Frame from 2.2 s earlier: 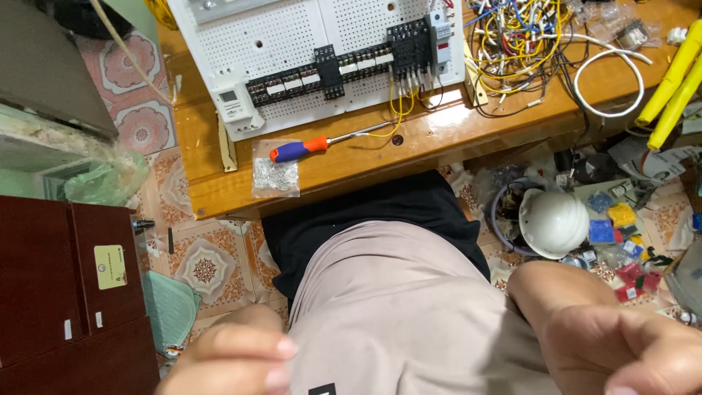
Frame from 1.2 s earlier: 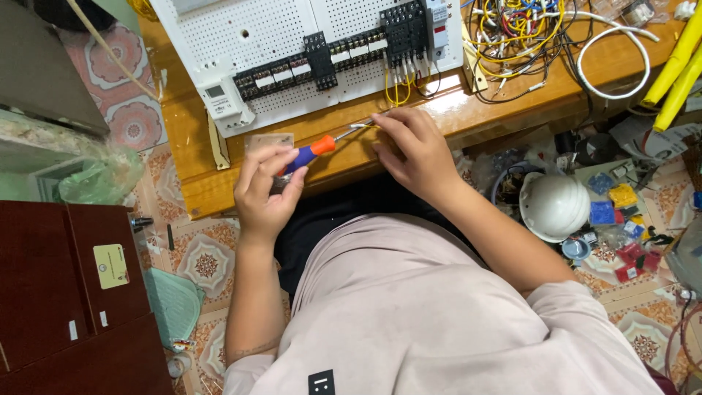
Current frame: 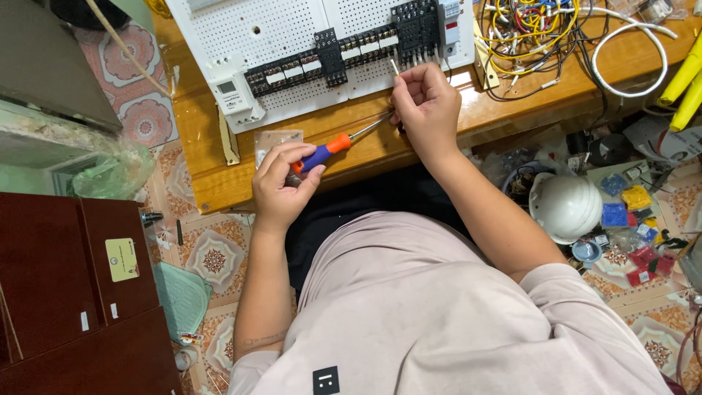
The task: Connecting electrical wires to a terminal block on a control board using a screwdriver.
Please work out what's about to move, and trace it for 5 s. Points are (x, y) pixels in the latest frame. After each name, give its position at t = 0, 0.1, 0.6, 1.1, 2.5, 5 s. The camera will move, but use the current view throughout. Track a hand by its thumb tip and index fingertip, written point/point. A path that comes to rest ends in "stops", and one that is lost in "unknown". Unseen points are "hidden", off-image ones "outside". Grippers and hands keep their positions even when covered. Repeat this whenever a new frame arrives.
orange and blue screwdriver: (338, 144) (341, 145) (356, 79) (383, 56) hidden hidden
yellow wire with white sleeved ends: (398, 72) (397, 72) (396, 74) (394, 77) (402, 89) (401, 88)
left hand: (320, 164)/(312, 151) (323, 169)/(312, 154) (336, 108)/(316, 71) (379, 72)/(372, 36) (414, 67)/(424, 32) unknown
right hand: (397, 78)/(400, 90) (396, 78)/(400, 90) (389, 81)/(388, 88) (385, 82)/(393, 93) (392, 86)/(408, 104) (388, 88)/(394, 94)

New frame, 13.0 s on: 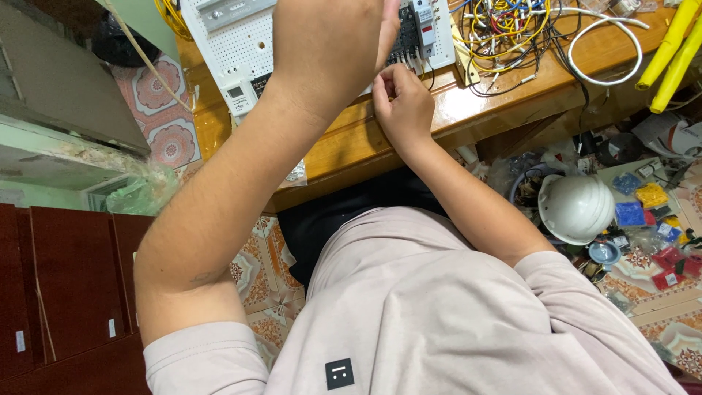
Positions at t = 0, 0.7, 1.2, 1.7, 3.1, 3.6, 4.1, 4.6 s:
orange and blue screwdriver: hidden hidden hidden hidden (340, 19) (332, 97) (350, 132) (351, 137)
left hand: outside/(360, 20) (390, 5)/(366, 29) (382, 2)/(372, 15) (415, 9)/(367, 16) outside/(287, 18) (289, 55)/(314, 53) (320, 96)/(335, 120) (324, 100)/(338, 120)

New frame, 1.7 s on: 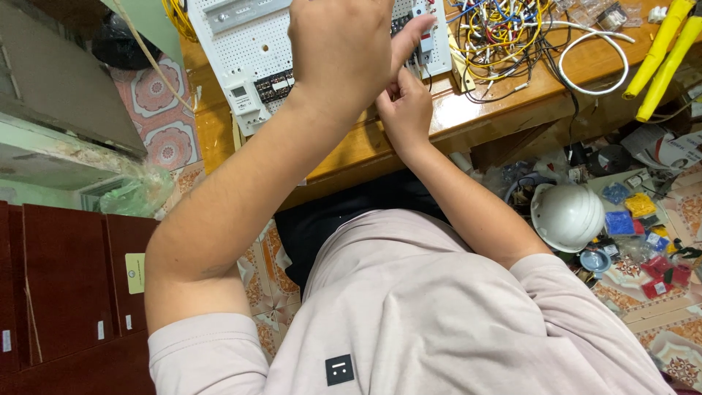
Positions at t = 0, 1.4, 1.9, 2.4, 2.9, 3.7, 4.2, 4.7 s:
orange and blue screwdriver: hidden (348, 19) (335, 97) (351, 132) (352, 137) stops
left hand: (418, 14)/(373, 19) outside/(297, 17) (295, 55)/(318, 54) (324, 95)/(337, 120) (327, 99)/(339, 120) stops

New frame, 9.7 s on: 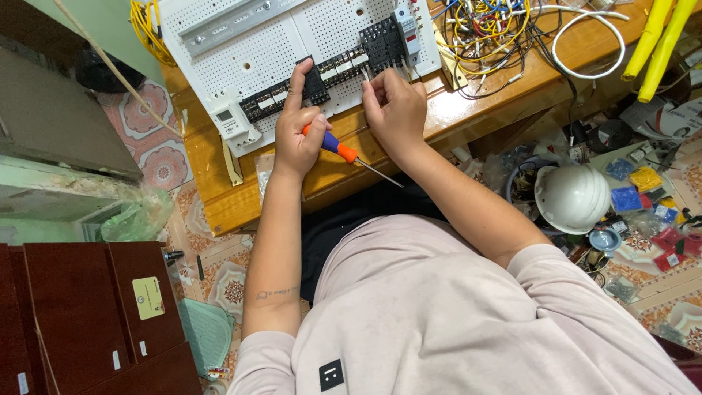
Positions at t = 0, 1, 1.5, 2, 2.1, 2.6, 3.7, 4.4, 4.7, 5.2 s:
orange and blue screwdriver: (348, 153) (347, 153) (347, 153) (348, 152) (347, 152) (341, 147) (337, 61) (362, 66) (369, 67) (365, 54)
left hand: (325, 116)/(331, 139) (325, 117)/(331, 140) (326, 117)/(330, 140) (326, 117)/(329, 141) (326, 117)/(331, 140) (311, 114)/(327, 124) (316, 66)/(315, 42) (365, 84)/(359, 54) (403, 88)/(391, 56) (378, 47)/(351, 46)

